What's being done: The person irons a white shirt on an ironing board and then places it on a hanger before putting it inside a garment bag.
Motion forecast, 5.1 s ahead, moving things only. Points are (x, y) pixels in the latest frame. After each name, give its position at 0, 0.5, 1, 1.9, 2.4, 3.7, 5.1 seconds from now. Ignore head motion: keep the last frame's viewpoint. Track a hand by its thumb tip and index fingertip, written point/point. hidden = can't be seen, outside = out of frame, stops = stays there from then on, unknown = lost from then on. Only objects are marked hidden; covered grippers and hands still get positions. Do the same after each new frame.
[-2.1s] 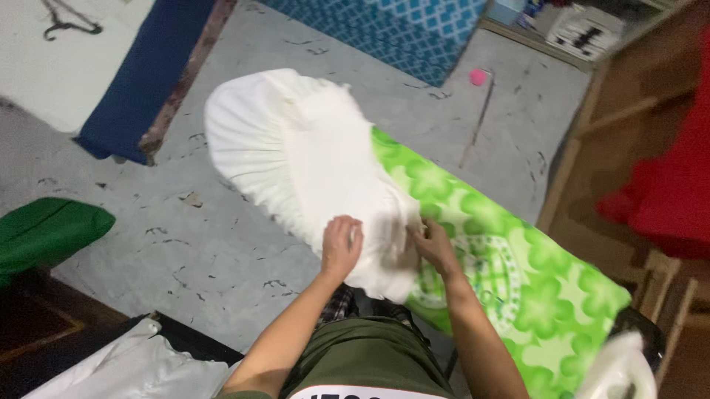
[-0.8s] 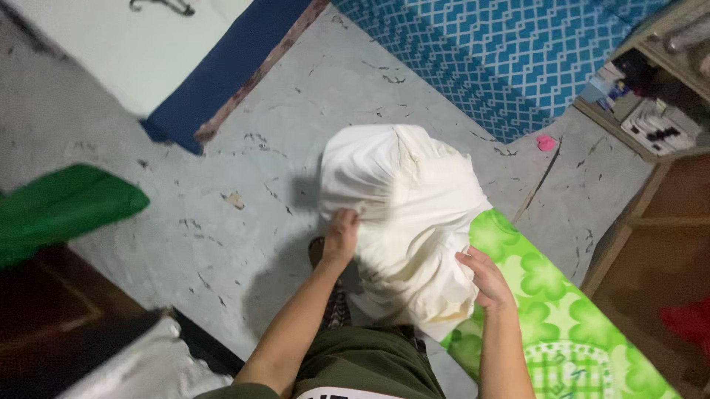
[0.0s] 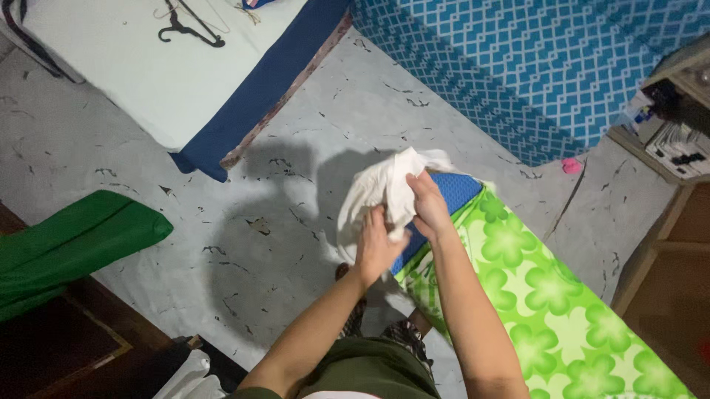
white shirt: (383, 197) (388, 196) (437, 230) (456, 247) (459, 244) (562, 317) (428, 251)
white clothes iron: hidden hidden hidden hidden hidden outside (472, 244)
left hand: (403, 232)/(387, 206) (399, 248)/(405, 230) (468, 296)/(474, 278) (458, 289)/(458, 268) (446, 285)/(454, 260) outside (403, 265)/(400, 250)
right hand: (409, 177)/(401, 161) (439, 184)/(434, 177) (480, 216)/(483, 204) (488, 273)/(492, 257) (467, 276)/(487, 258) outside (468, 227)/(483, 212)

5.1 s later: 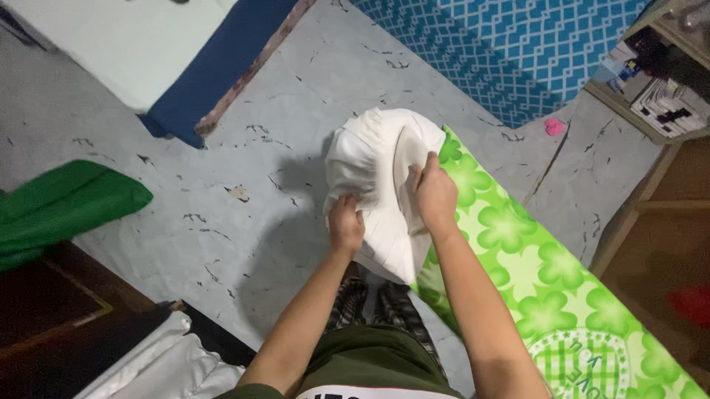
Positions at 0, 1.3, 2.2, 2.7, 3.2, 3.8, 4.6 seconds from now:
white shirt: (375, 191) (385, 188) (384, 187) (377, 186) (383, 177) (388, 189) (394, 186)
white clothes iron: (413, 177) (428, 176) (438, 153) (411, 182) (404, 223) (428, 234) (441, 238)
left hand: (359, 212)/(356, 198) (363, 206)/(365, 195) (353, 200)/(358, 187) (352, 201)/(358, 187) (347, 203)/(351, 187) (353, 200)/(356, 185) (369, 197)/(378, 185)
right hand: (417, 167)/(433, 152) (436, 172)/(452, 157) (444, 140)/(462, 128) (417, 177)/(431, 158) (411, 226)/(422, 204) (436, 234)/(450, 213) (445, 236)/(462, 218)

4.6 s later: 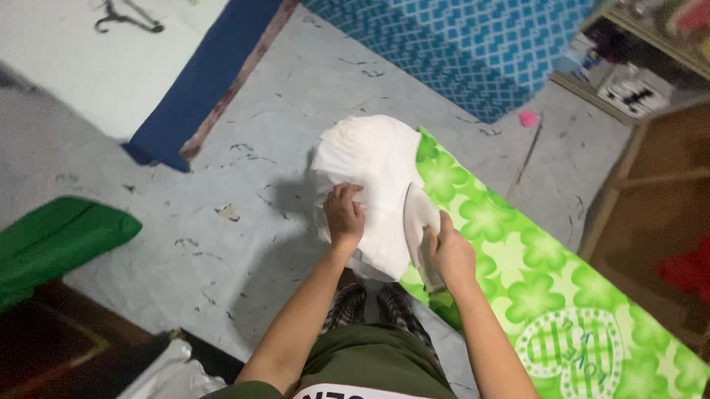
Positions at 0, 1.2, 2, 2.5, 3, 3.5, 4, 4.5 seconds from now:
white shirt: (375, 188) (388, 191) (388, 191) (388, 191) (374, 184) (375, 197) (370, 186) (284, 133)
white clothes iron: (423, 233) outside outside outside hidden hidden hidden hidden
left hand: (352, 202)/(359, 189) (634, 383)/(650, 387) (631, 385)/(647, 388) (594, 316)/(608, 317) (406, 211)/(411, 205) (359, 157)/(357, 144) (345, 136)/(348, 131) (238, 130)/(238, 115)
right hand: (428, 232)/(443, 213) outside outside (686, 380)/(701, 379) (446, 223)/(448, 215) (414, 154)/(424, 150) (414, 147)/(417, 153) (290, 91)/(290, 97)

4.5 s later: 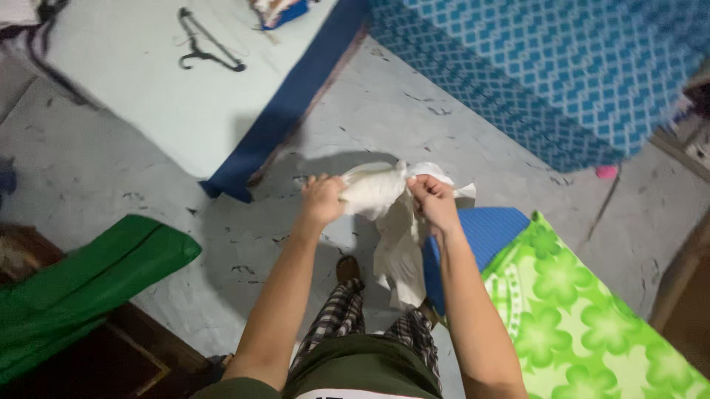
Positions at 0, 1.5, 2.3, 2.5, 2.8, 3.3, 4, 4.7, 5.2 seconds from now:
white shirt: (394, 216) (97, 195) (113, 127) (117, 115) (114, 84) (131, 14) (143, 86) (166, 85) (175, 92)
black plastic hanger: (205, 47) (205, 47) (205, 47) (205, 47) (205, 47) (205, 47) (205, 47) (205, 47) (223, 62)
left hand: (344, 206)/(343, 190) (46, 177)/(16, 171) (81, 83)/(62, 71) (85, 76)/(71, 67) (75, 34)/(61, 25) outside (116, 82)/(112, 77) (139, 72)/(140, 56) (156, 86)/(158, 70)
right hand: (410, 181)/(409, 187) (15, 135)/outside (151, 96)/(153, 95) (147, 82)/(149, 81) (145, 26)/(144, 25) outside (168, 97)/(168, 98) (227, 78)/(230, 71) (245, 98)/(252, 82)

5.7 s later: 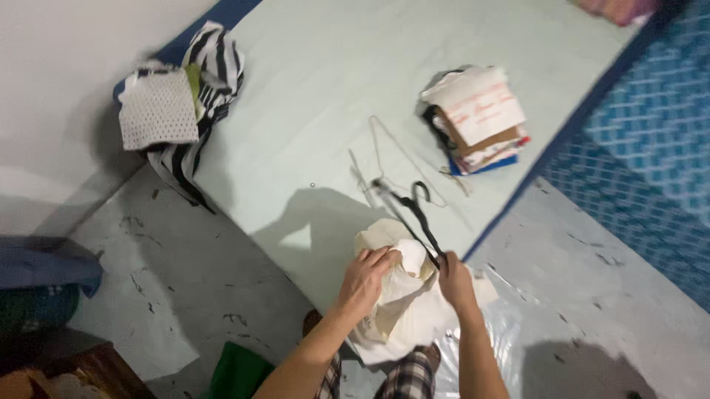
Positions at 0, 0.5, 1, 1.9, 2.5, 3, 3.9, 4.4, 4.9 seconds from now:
white shirt: (405, 297) (467, 349) outside outside outside outside outside outside outside
black plastic hanger: (413, 214) (574, 323) outside outside outside outside outside outside outside
left hand: (377, 270)/(394, 253) (478, 328)/(521, 296) outside outside outside outside outside outside outside
right hand: (440, 256)/(443, 256) (536, 331)/(544, 329) outside outside outside outside outside outside outside

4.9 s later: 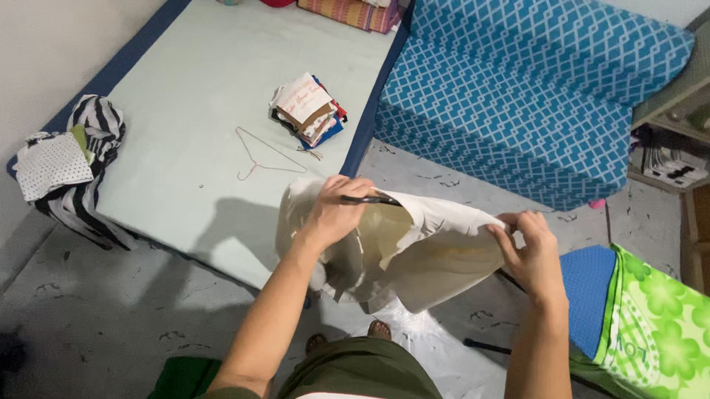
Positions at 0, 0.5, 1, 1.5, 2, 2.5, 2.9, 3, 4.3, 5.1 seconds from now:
white shirt: (394, 244) (408, 239) (389, 241) (383, 243) (316, 246) (295, 238) (313, 216) (314, 214) (352, 233) (380, 225)
black plastic hanger: (372, 201) (429, 172) (401, 180) (398, 172) (292, 180) (272, 182) (273, 179) (275, 178) (334, 193) (358, 194)
left hand: (367, 199)/(371, 193) (407, 177)/(408, 162) (373, 184)/(366, 182) (341, 190)/(332, 177) (273, 215)/(246, 205) (260, 193)/(248, 196) (262, 191)/(251, 194) (264, 191)/(250, 194) (351, 221)/(346, 215) (373, 222)/(369, 220)
right hand: (487, 225)/(500, 215) (435, 184)/(440, 173) (414, 191)/(415, 177) (402, 182)/(399, 163) (340, 173)/(332, 156) (338, 193)/(348, 173) (312, 245)/(312, 243) (313, 248)/(314, 247) (351, 257)/(346, 246) (387, 257)/(378, 237)

